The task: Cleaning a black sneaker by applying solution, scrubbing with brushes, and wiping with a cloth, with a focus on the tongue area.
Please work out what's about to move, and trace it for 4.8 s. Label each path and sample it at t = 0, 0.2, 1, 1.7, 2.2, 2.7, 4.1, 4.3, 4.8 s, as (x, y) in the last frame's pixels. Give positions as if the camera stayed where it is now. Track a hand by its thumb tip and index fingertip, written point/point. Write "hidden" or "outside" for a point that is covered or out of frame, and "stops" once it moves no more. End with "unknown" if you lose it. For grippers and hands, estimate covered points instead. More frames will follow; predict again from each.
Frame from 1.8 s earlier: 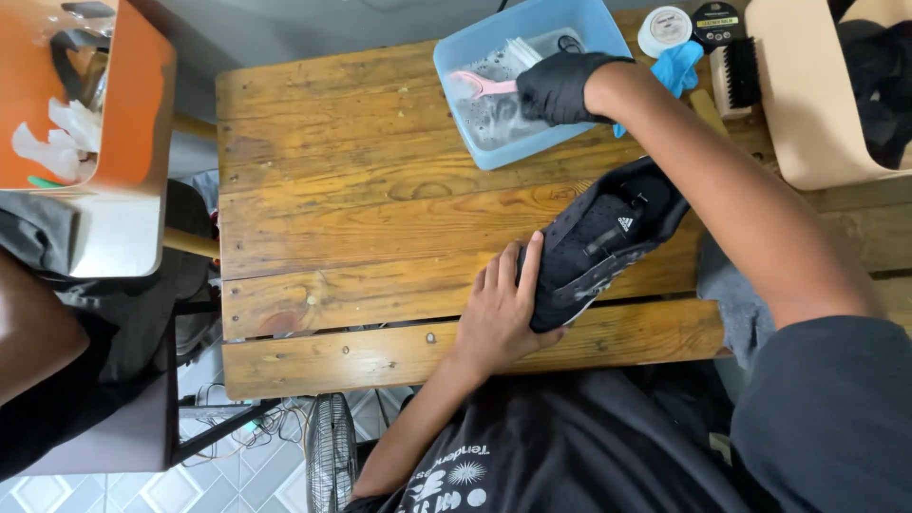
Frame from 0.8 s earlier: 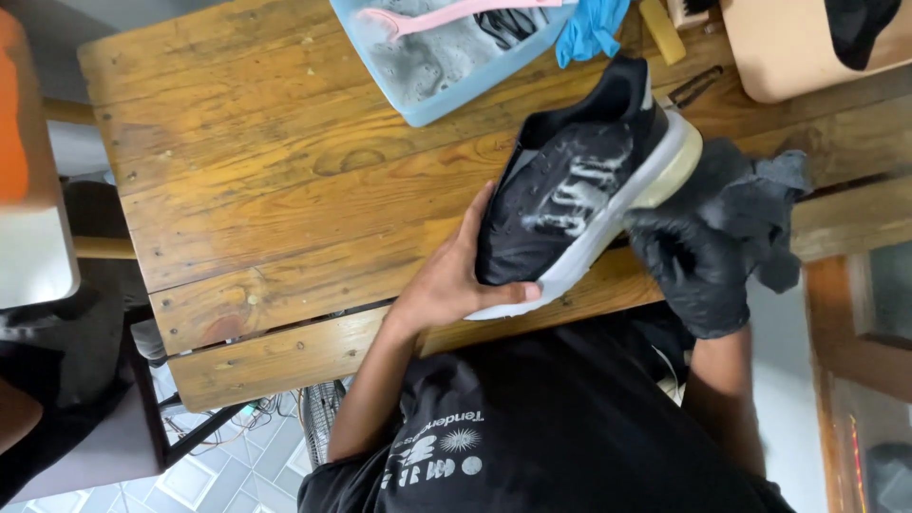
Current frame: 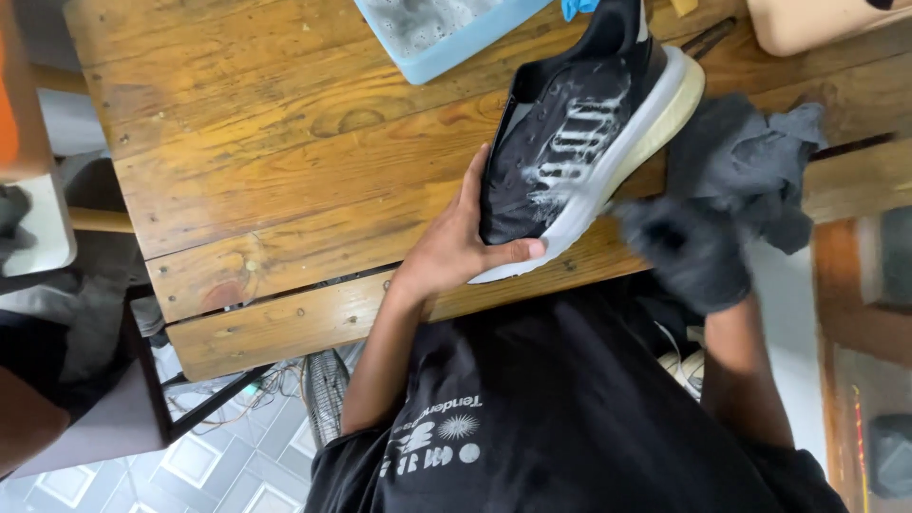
black sneaker: (587, 150) (588, 150) (588, 151) (588, 152) (563, 145) (574, 149) (589, 155) (594, 156) (598, 157)
clear toothbrush: (584, 200) (596, 184) (592, 191) (621, 144) (614, 120) (627, 108) (641, 117) (641, 106) (617, 155)
left hand: (540, 251)/(483, 144) (551, 261)/(489, 144) (544, 258)/(517, 167) (539, 260)/(519, 167) (539, 95)/(528, 62) (551, 32)/(597, 40) (550, 40)/(612, 62) (554, 45)/(621, 66) (543, 43)/(634, 84)
right hand: (630, 230)/(630, 222) (631, 207)/(638, 199) (634, 214)/(636, 215) (645, 169)/(649, 169) (644, 156)/(652, 160) (664, 142)/(677, 133) (648, 149)/(658, 148) (655, 138)/(674, 128) (636, 183)/(631, 156)

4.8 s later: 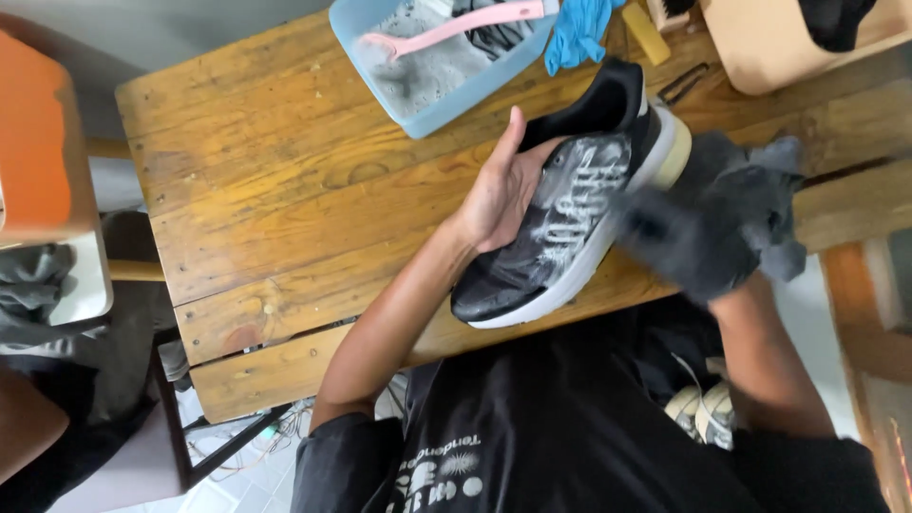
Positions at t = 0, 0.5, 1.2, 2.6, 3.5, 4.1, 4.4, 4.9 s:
black sneaker: (577, 202) (567, 193) (561, 190) (558, 193) (552, 220) (538, 210) (554, 200) (557, 200)
clear toothbrush: (596, 200) (593, 209) (604, 188) (622, 155) (464, 50) (426, 44) (565, 192) (582, 195)
left hand: (516, 109)/(606, 136) (524, 116)/(579, 126) (525, 127)/(551, 132) (524, 131)/(547, 126) (534, 200)/(537, 134) (515, 174)/(494, 184) (515, 208)/(533, 190) (522, 201)/(542, 178)
right hand: (616, 224)/(609, 199) (664, 234)/(642, 219) (630, 190)/(673, 211) (655, 182)/(662, 182) (487, 47)/(482, 40) (458, 33)/(470, 35) (611, 205)/(607, 186) (624, 202)/(627, 181)

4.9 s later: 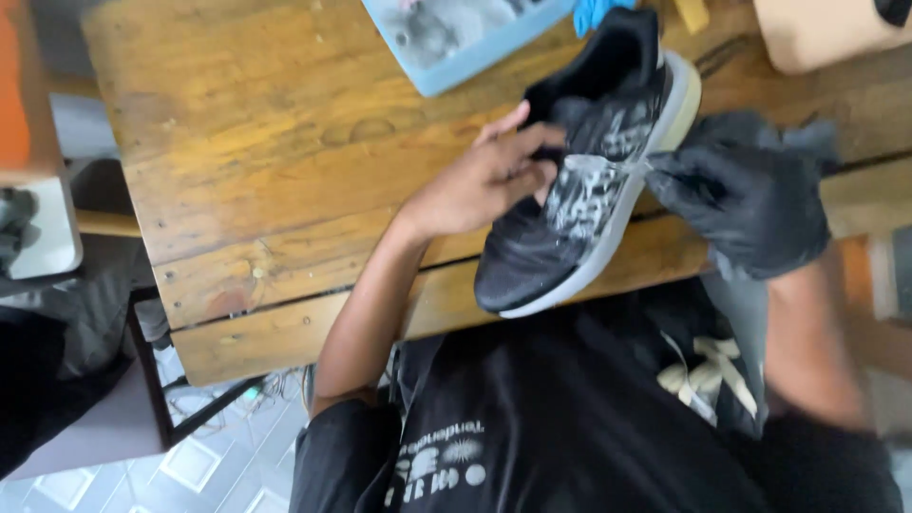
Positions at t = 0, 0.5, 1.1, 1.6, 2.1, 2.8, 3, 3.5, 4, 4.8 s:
black sneaker: (591, 171) (591, 171) (593, 171) (587, 170) (592, 180) (599, 187) (602, 191) (620, 189) (625, 196) (612, 198)
clear toothbrush: (613, 167) (617, 171) (615, 178) (605, 191) (675, 100) hidden hidden hidden hidden hidden
dark metal thread snips: (721, 56) (721, 56) (721, 56) (721, 56) (721, 56) (721, 56) (720, 77) (717, 127) (714, 180) (782, 94)
left hand: (554, 169)/(577, 145) (575, 148)/(576, 157) (562, 144)/(560, 151) (556, 158)/(543, 165) (569, 178)/(571, 174) (583, 194)/(585, 192) (590, 194)/(586, 195) (621, 201)/(606, 210) (617, 199)/(610, 213) (622, 189)/(608, 206)
right hand: (659, 177)/(664, 155) (661, 175)/(673, 155) (639, 195)/(641, 192) (628, 202)/(654, 182) (724, 122)/(718, 105) outside (717, 51)/(697, 31) (766, 71)/(767, 65) (712, 205)/(677, 178) (671, 194)/(694, 195)

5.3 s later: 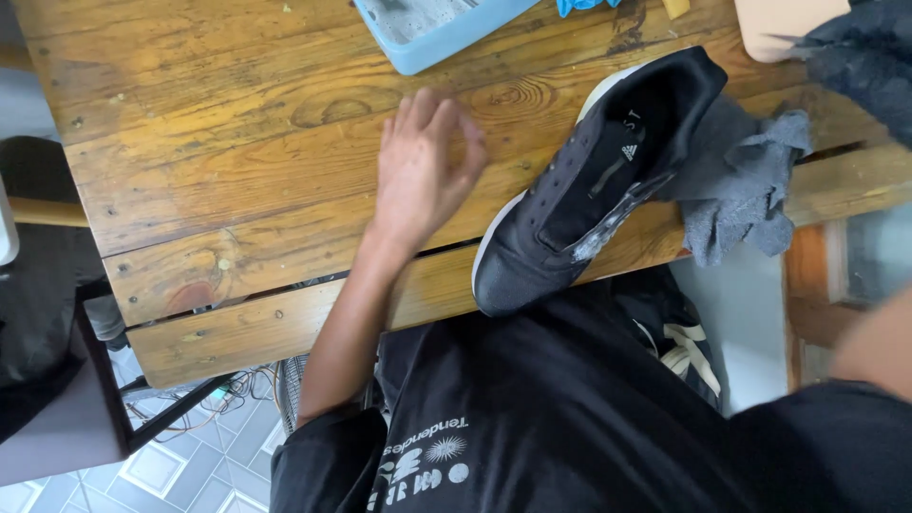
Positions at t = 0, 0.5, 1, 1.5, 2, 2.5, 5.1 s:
black sneaker: (591, 182) (591, 182) (613, 180) (611, 176) (597, 173) (601, 171) (608, 166)
dark metal thread snips: (787, 40) (728, 63) (726, 75) (694, 123) (657, 180) (633, 196) (647, 192)
left hand: (465, 134)/(466, 131) (495, 151)/(518, 81) (612, 180)/(598, 192) (609, 213)/(594, 211) (609, 211)/(582, 237) (608, 206)/(587, 240) (617, 218)/(586, 235)
right hand: (811, 62)/(798, 53) (732, 81)/(728, 80) (729, 84)/(724, 83) (785, 86)/(798, 76) (668, 188)/(646, 179) (658, 174)/(624, 172) (736, 204)/(736, 228)

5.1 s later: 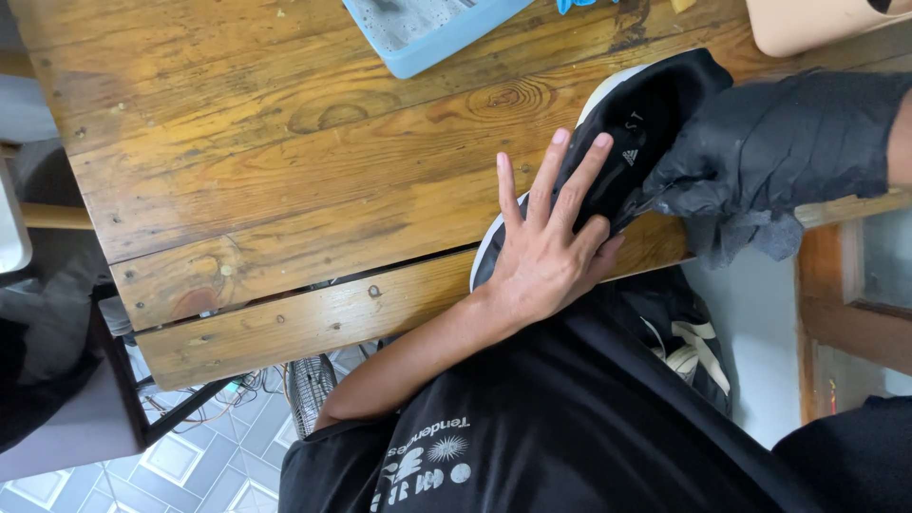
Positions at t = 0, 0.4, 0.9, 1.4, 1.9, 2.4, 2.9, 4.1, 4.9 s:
black sneaker: (610, 168) (605, 169) (616, 179) (618, 174) (621, 185) (613, 195) (536, 158) (502, 185) (512, 172)
dark metal thread snips: (646, 202) (647, 185) (771, 126) (754, 172) (716, 145) (739, 93) (671, 100) stops
left hand: (618, 224)/(585, 242) (616, 223)/(583, 239) (562, 214)/(585, 181) (568, 246)/(545, 243) (582, 240)/(589, 206) (630, 259)/(595, 205) (503, 150)/(483, 163) (472, 167)/(487, 129) (470, 168)/(488, 127)
right hand: (739, 214)/(740, 237) (678, 187)/(649, 187) (751, 128)/(738, 98) (751, 184)/(721, 153) (729, 164)/(711, 182) (725, 107)/(755, 70) (711, 25)/outside outside outside

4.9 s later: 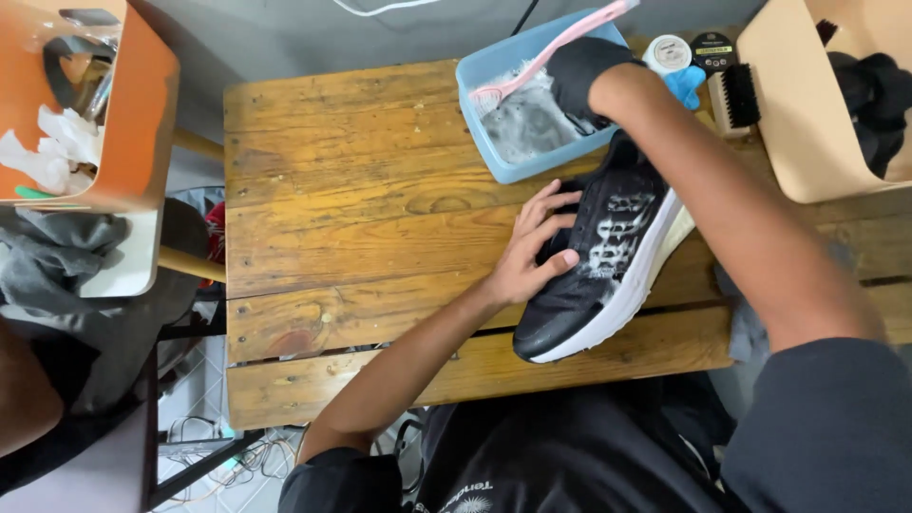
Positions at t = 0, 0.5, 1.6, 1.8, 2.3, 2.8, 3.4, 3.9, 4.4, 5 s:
black sneaker: (606, 256) (617, 249) (664, 240) (640, 224) (640, 219) (641, 219) (640, 219) (637, 216) (640, 212) (632, 227)
clear toothbrush: hidden (646, 79) (708, 59) (675, 82) (659, 68) (655, 92) (659, 73) (677, 98) (627, 273) (644, 196)
left hand: (574, 250)/(586, 223) (578, 246)/(590, 220) (636, 207)/(621, 217) (607, 192)/(610, 202) (594, 187)/(612, 192) (591, 172)/(611, 189) (565, 158)/(616, 189) (601, 180)/(609, 193) (603, 189)/(614, 195) (575, 172)/(612, 197)
right hand: (566, 87)/(574, 94) (682, 109)/(677, 82) (759, 66)/(720, 52) (714, 86)/(709, 96) (719, 80)/(685, 67) (705, 83)/(694, 99) (708, 82)/(691, 71) (740, 113)/(738, 94) (681, 268)/(669, 248) (710, 222)/(686, 209)

